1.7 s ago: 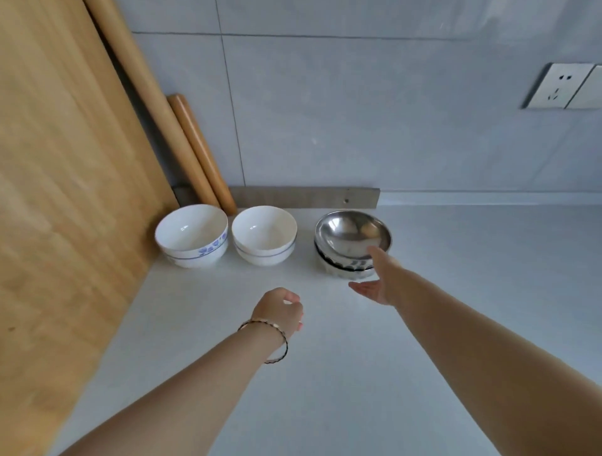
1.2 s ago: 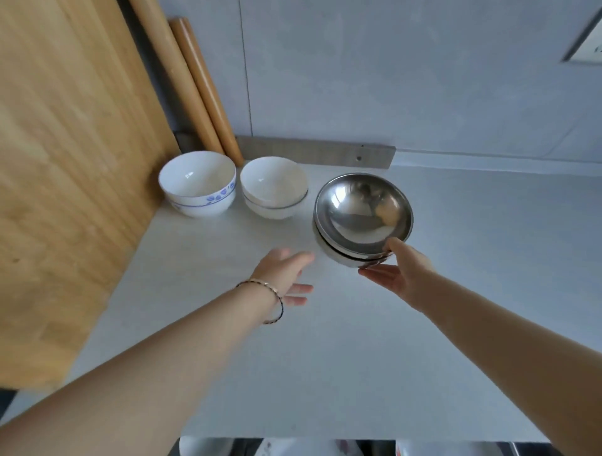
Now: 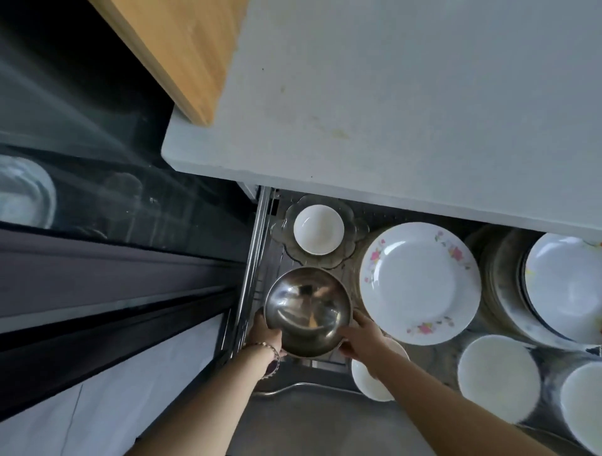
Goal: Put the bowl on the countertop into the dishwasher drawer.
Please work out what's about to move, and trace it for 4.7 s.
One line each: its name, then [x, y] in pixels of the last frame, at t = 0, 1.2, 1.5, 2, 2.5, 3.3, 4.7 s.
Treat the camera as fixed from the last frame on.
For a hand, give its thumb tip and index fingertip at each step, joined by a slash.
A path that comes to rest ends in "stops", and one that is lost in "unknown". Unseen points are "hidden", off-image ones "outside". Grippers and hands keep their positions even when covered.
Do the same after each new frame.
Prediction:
stack of stainless steel bowls: [308, 311] [287, 292] stops
stack of white bowls with a thin stripe: outside outside outside outside outside [365, 350] [317, 323]
left hand: [278, 325]/[276, 311] [452, 9]/[482, 10] outside outside outside [316, 347]/[310, 322] [278, 297]/[276, 286]
right hand: [336, 335]/[334, 315] [561, 45]/[524, 63] outside outside outside [414, 353]/[398, 335] [352, 322]/[353, 293]

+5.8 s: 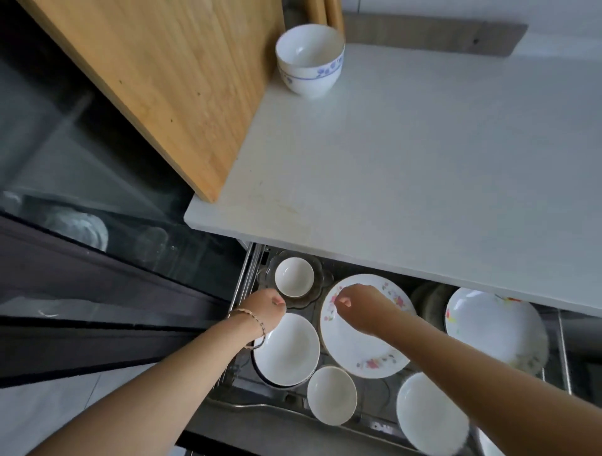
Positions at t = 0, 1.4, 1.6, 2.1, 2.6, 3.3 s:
stack of white bowls with blue floral pattern: [310, 59] [329, 80] [349, 131] [468, 313] [442, 413] [441, 418]
left hand: [281, 302]/[285, 306] [290, 77]/[280, 85] [319, 121]/[321, 123] [435, 332]/[430, 302] [406, 415]/[401, 393] [397, 418]/[389, 392]
right hand: [339, 299]/[338, 308] [342, 93]/[337, 92] [378, 139]/[367, 135] [534, 348]/[521, 332] [493, 427]/[471, 395] [476, 406]/[471, 399]

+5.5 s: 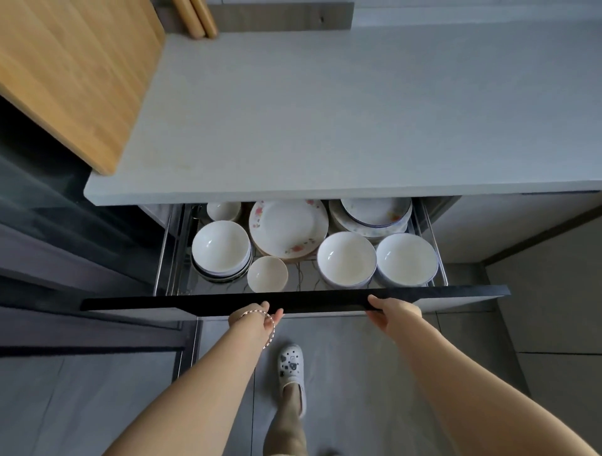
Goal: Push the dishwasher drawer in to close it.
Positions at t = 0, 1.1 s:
dishwasher drawer with wire rack: [296, 263] [304, 217]
left hand: [254, 308]/[257, 307] [281, 215]/[266, 202]
right hand: [365, 300]/[377, 307] [344, 216]/[356, 203]

